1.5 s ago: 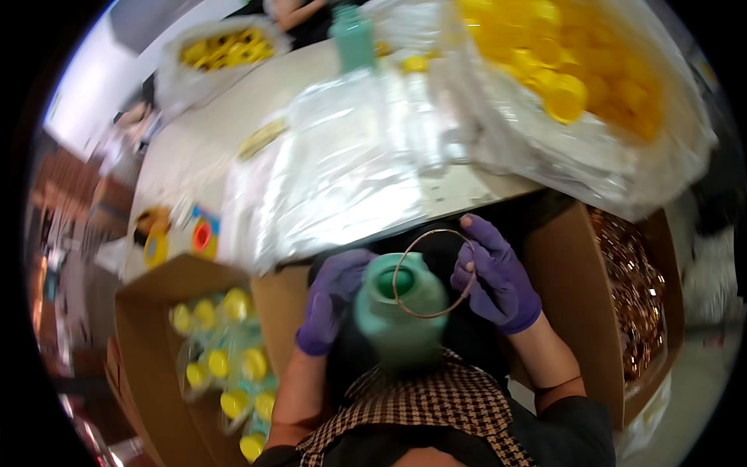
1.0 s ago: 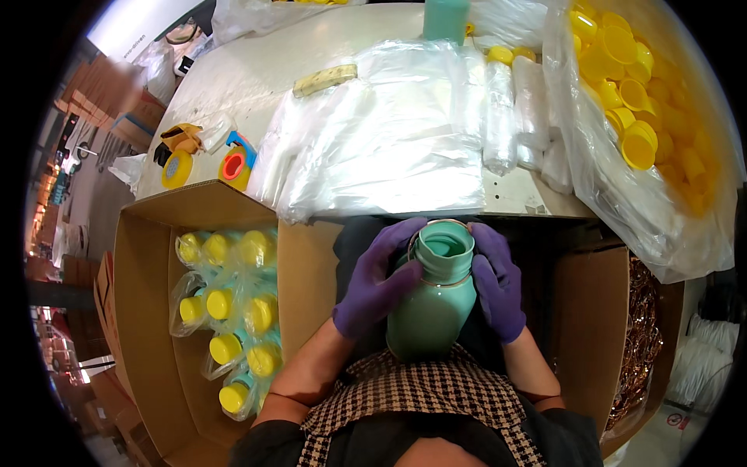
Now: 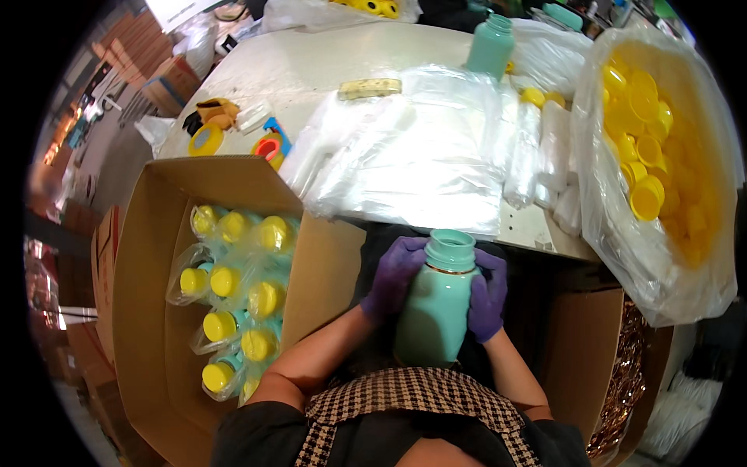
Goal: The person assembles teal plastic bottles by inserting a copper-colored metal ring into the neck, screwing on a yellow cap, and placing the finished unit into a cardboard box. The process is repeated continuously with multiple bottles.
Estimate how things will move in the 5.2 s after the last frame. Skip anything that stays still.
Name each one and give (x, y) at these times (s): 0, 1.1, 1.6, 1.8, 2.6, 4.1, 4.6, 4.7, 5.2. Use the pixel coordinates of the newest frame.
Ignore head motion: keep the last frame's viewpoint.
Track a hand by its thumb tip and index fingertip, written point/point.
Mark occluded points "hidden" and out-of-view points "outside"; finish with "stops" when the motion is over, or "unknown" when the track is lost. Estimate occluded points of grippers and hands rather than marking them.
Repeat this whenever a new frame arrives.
copper ring: (449, 263) (446, 276) (441, 288) (448, 278) (452, 273) (452, 250) (457, 251) (459, 249) (463, 257)
left hand: (423, 257)/(433, 247) (427, 276)/(435, 254) (409, 324)/(432, 287) (416, 316)/(439, 278) (425, 299)/(442, 272) (424, 253)/(427, 239) (430, 254)/(435, 241) (431, 253)/(435, 242) (443, 279)/(451, 254)
right hand: (477, 277)/(477, 258) (470, 291)/(477, 255) (448, 336)/(452, 296) (445, 330)/(465, 278) (454, 318)/(471, 274) (470, 283)/(471, 252) (476, 281)/(478, 248) (479, 282)/(479, 250) (475, 285)/(476, 255)

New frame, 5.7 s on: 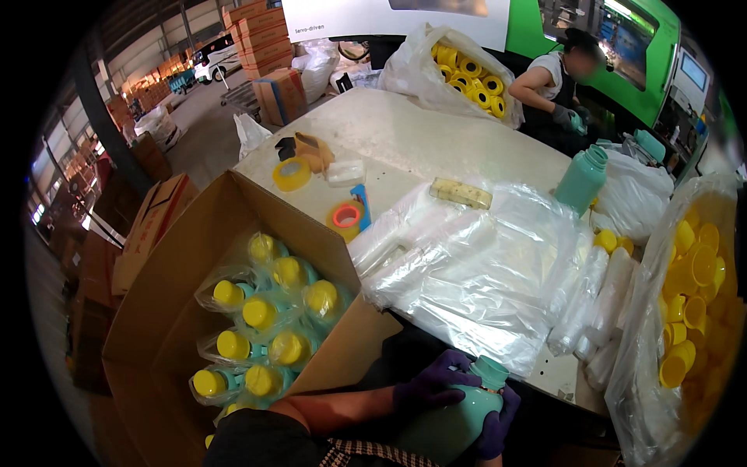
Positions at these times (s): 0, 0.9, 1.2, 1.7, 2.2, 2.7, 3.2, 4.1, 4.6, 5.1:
teal bottle with yellow base: (458, 414) (458, 406) (462, 410) (455, 408) (456, 406) (457, 406) (447, 407) (446, 401) stops
copper ring: (486, 386) (482, 387) (484, 387) (474, 386) (474, 383) (474, 383) (464, 374) stops
left hand: (463, 399)/(478, 382) (460, 394)/(473, 383) (462, 391)/(476, 381) (452, 392)/(465, 380) (452, 391)/(465, 379) (452, 387)/(463, 378) (445, 375)/(455, 366) (474, 308)/(478, 298) (468, 303)/(473, 294) (465, 300)/(470, 293)
right hand: (486, 416)/(497, 391) (481, 418)/(490, 394) (484, 412)/(491, 392) (468, 415)/(480, 392) (473, 414)/(480, 389) (475, 412)/(480, 387) (462, 401)/(473, 374) stops

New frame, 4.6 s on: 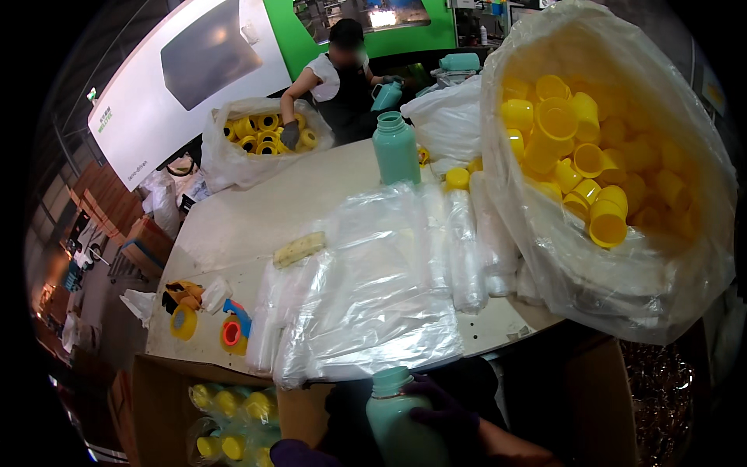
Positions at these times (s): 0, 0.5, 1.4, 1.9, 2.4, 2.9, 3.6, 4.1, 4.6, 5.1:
teal bottle with yellow base: (405, 420) (405, 421) (412, 431) (419, 444) (379, 466) (374, 464) outside (404, 459) (386, 462) (299, 393)
copper ring: (393, 392) (393, 393) (405, 402) (413, 422) (355, 451) (346, 460) outside outside outside (347, 441)
yellow cap: hidden hidden hidden hidden hidden hidden hidden (598, 225) (613, 205) (442, 451)
left hand: (349, 341)/(352, 329) (345, 340)/(350, 329) (380, 413)/(377, 391) (392, 422)/(380, 401) (337, 380)/(362, 369) (127, 449)/(115, 405) outside (361, 444)/(367, 408) (361, 393)/(351, 353) (324, 427)/(285, 384)
right hand: (411, 417)/(403, 390) (411, 418)/(403, 391) (428, 430)/(424, 396) (434, 446)/(437, 386) outside/(370, 405) outside/(353, 464) outside (609, 229)/(597, 206) (618, 203)/(608, 188) (452, 449)/(454, 445)

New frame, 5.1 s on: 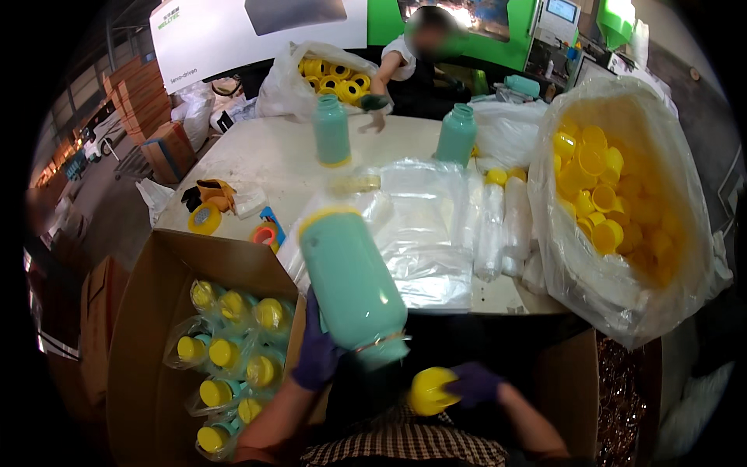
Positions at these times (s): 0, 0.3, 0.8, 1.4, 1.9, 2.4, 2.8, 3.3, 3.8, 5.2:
teal bottle with yellow base: (353, 286) (422, 357) (441, 358) (445, 351) (424, 348) (424, 348) (468, 349) (421, 334) (407, 369) hidden
yellow cap: (432, 391) hidden hidden hidden hidden hidden hidden (412, 405) (378, 428) hidden
clear plastic bag: hidden hidden (418, 271) (405, 262) (399, 258) (419, 307) (475, 337) (438, 318) (411, 370) hidden
left hand: (354, 329)/(328, 283) (380, 393)/(382, 378) (400, 395)/(398, 379) (397, 404)/(410, 379) (399, 278)/(402, 276) (381, 332)/(379, 327) (425, 394)/(426, 365) (385, 338)/(388, 320) (390, 394)/(385, 373) (285, 316)/(295, 288)
right hand: (443, 389)/(442, 389) (470, 302)/(467, 300) (428, 321)/(424, 325) (430, 244)/(422, 243) (403, 279)/(396, 269) (490, 296)/(472, 291) (474, 404)/(473, 395) (438, 404)/(440, 401) (426, 440)/(426, 443) (366, 321)/(355, 318)

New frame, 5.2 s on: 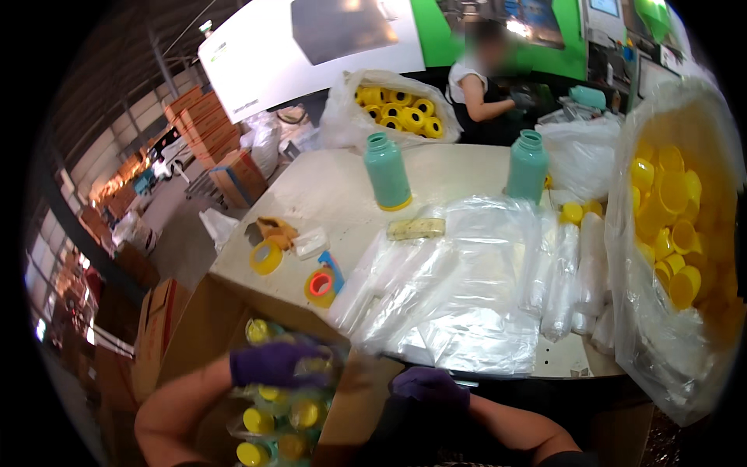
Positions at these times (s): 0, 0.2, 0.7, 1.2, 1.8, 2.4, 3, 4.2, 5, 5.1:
teal bottle with yellow base: (388, 172) (388, 172) (371, 179) (424, 408) (464, 438) (460, 439) (453, 446) (463, 433) stops
copper ring: hidden hidden hidden hidden hidden hidden (463, 423) (476, 402) (465, 410) (466, 410)
left hand: (320, 385)/(334, 356) (359, 176)/(349, 149) (338, 161)/(340, 151) (380, 319)/(393, 303) (457, 388)/(461, 368) (458, 396)/(461, 390) (444, 439)/(459, 395) (446, 412)/(455, 389) (450, 427)/(455, 407) (449, 428)/(454, 409)
right hand: (409, 390)/(398, 386) (405, 384)/(399, 379) (429, 370)/(418, 367) (580, 451)/(589, 442) (651, 417)/(658, 411) unknown

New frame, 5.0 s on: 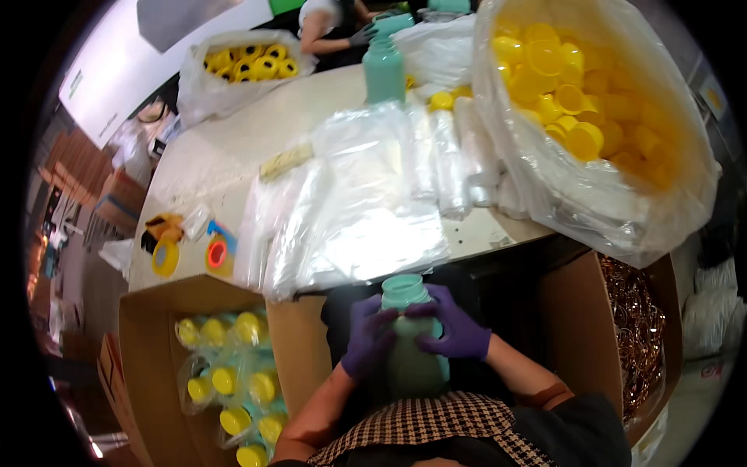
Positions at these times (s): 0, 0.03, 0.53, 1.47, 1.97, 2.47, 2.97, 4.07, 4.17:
teal bottle with yellow base: (412, 336) (414, 337) (368, 395) (311, 266) (410, 330) (432, 316) (424, 313) (181, 423) (202, 459)
copper ring: (405, 308) (406, 309) (345, 391) (347, 280) hidden hidden hidden hidden hidden
yellow cap: hidden hidden hidden (585, 199) hidden hidden hidden outside outside
clear plastic bag: hidden hidden hidden hidden hidden (368, 243) (395, 261) (178, 415) (202, 463)
left hand: (399, 332)/(394, 309) (399, 333)/(394, 312) (355, 315)/(372, 291) (347, 310)/(338, 293) (384, 373)/(377, 345) (369, 363)/(374, 337) (333, 300)/(349, 286) (185, 456)/(169, 443) outside/(187, 459)
right hand: (423, 344)/(411, 311) (422, 345)/(410, 313) (396, 406)/(365, 397) (538, 219)/(584, 194) (468, 296)/(468, 292) (354, 248)/(348, 236) (474, 254)/(468, 224) (361, 405)/(341, 402) (381, 383)/(362, 380)

